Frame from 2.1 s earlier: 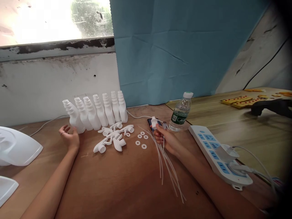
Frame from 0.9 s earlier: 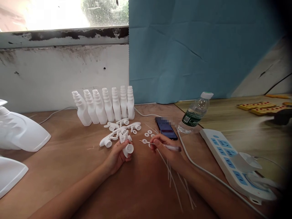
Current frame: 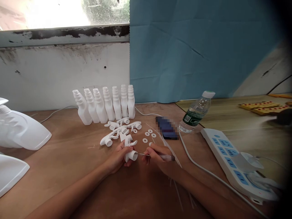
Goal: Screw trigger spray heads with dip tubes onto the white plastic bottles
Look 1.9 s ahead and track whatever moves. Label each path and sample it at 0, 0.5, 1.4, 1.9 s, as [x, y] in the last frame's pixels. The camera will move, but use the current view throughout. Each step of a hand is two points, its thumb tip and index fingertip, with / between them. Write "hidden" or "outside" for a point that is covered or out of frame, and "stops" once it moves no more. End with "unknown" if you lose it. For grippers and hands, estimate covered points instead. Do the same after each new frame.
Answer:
small screwdriver: [161, 157] [160, 160] [163, 163] [174, 137]
left hand: [134, 146]/[132, 147] [131, 144]/[131, 147] [130, 140]/[132, 144] [138, 156]/[138, 153]
right hand: [146, 147]/[147, 157] [145, 154]/[143, 160] [148, 155]/[139, 149] [163, 130]/[156, 128]

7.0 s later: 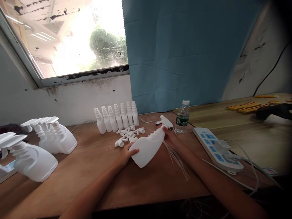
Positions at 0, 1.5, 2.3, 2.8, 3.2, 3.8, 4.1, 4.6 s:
white trigger spray head: hidden [140, 151] [140, 151] [140, 151] [140, 151] [142, 148] [136, 151] [135, 140]
white trigger spray head: [165, 122] [179, 116] [161, 124] [158, 124] [159, 122] [163, 119] [163, 120] [154, 127]
white plastic bottle: [147, 149] hidden [87, 126] [93, 121] stops
small screwdriver: hidden hidden hidden [164, 124] [165, 125] [165, 130] [165, 132] [165, 137]
thin translucent dip tube: hidden [161, 131] [163, 155] [172, 156] [170, 155] [166, 155] [166, 155] [166, 157]
right hand: [162, 127]/[159, 128] [181, 118]/[173, 120] [163, 124]/[166, 128] [159, 127]/[163, 130] [158, 125]/[159, 125] [166, 122]/[166, 129] [166, 122]/[165, 128] [160, 126]/[156, 134]

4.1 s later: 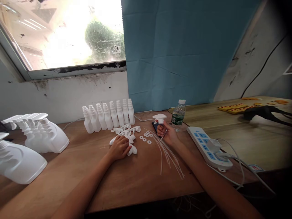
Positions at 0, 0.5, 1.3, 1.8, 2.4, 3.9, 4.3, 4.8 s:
white trigger spray head: [132, 150] [131, 138] [131, 138] [131, 138] [131, 138] [131, 138] [131, 138] hidden
white trigger spray head: [160, 119] [151, 125] [133, 151] [131, 152] [136, 154] [132, 150] [135, 154] [130, 141]
small screwdriver: [162, 131] [162, 135] [153, 142] [151, 149] [155, 161] [159, 139] [161, 133] [160, 132]
left hand: [131, 147]/[130, 149] [136, 144]/[137, 151] [135, 145]/[135, 142] [132, 146]/[131, 143] [139, 151]/[136, 148] [134, 144]/[135, 143] [137, 148]/[137, 144] [129, 145]/[129, 143]
right hand: [163, 120]/[162, 127] [157, 124]/[153, 132] [154, 126]/[148, 138] [143, 149]/[143, 150] [148, 157]/[153, 161] [150, 136]/[144, 140] [153, 128]/[150, 129] [153, 128]/[150, 130]

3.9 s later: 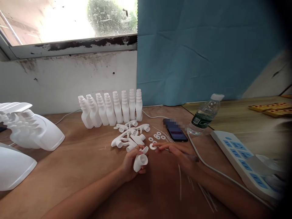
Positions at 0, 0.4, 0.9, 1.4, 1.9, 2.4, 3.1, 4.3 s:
white trigger spray head: [141, 160] [145, 169] [139, 149] hidden hidden hidden hidden hidden
white trigger spray head: hidden hidden hidden hidden hidden hidden [26, 99] [173, 130]
white plastic bottle: [49, 134] [49, 134] [49, 134] [49, 134] [49, 134] [49, 134] [50, 125] [142, 173]
small screwdriver: [185, 155] [184, 141] [183, 141] [183, 141] [183, 141] [182, 141] [181, 140] hidden
left hand: [144, 153]/[144, 150] [149, 160]/[147, 153] [136, 154]/[137, 152] [113, 135]/[113, 137] [68, 132]/[63, 128] [49, 140]/[31, 138] [63, 130]/[50, 131] [131, 166]/[137, 162]
right hand: [169, 147]/[159, 151] [173, 132]/[166, 132] [172, 132]/[167, 134] [170, 134]/[165, 135] [170, 134]/[166, 136] [169, 135]/[166, 136] [169, 134]/[165, 136] [175, 140]/[166, 133]

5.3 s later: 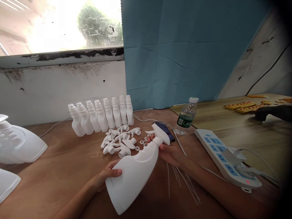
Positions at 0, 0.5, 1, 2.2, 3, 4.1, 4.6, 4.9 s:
white trigger spray head: [160, 134] [163, 135] [177, 125] [164, 123] [157, 127] [129, 152] stops
white plastic bottle: [132, 176] [132, 172] [101, 157] [69, 123] stops
small screwdriver: hidden hidden hidden [169, 137] [167, 141] [158, 158] [161, 156] [154, 161]
thin translucent dip tube: hidden hidden [148, 126] [174, 163] [173, 160] hidden hidden hidden
left hand: [122, 172]/[131, 162] [120, 166]/[128, 158] [90, 149]/[100, 148] [66, 133]/[61, 131] [139, 167]/[143, 162] [130, 149]/[133, 152] [132, 149]/[132, 152] [131, 149]/[132, 155]
right hand: [161, 145]/[153, 139] [163, 145]/[155, 136] [177, 126]/[168, 128] [163, 128]/[165, 133] [160, 135]/[158, 123] [151, 158]/[146, 157] [154, 155]/[147, 158] [150, 164]/[144, 160]

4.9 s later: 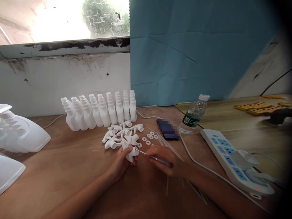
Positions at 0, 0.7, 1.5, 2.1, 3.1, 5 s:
white trigger spray head: [130, 150] [133, 159] [134, 165] [131, 159] [93, 130] [96, 144]
small screwdriver: [157, 159] [161, 157] [160, 163] [162, 173] [173, 147] [172, 150]
small white ring washer: hidden hidden [136, 171] [135, 158] [152, 149] hidden
left hand: [133, 146]/[134, 151] [134, 152]/[133, 154] [136, 159]/[136, 159] [134, 148]/[136, 152] [84, 127]/[96, 128] unknown
right hand: [153, 162]/[147, 157] [155, 161]/[151, 158] [155, 166]/[151, 167] [151, 174]/[140, 169] [161, 141]/[158, 150] [163, 143]/[158, 150]

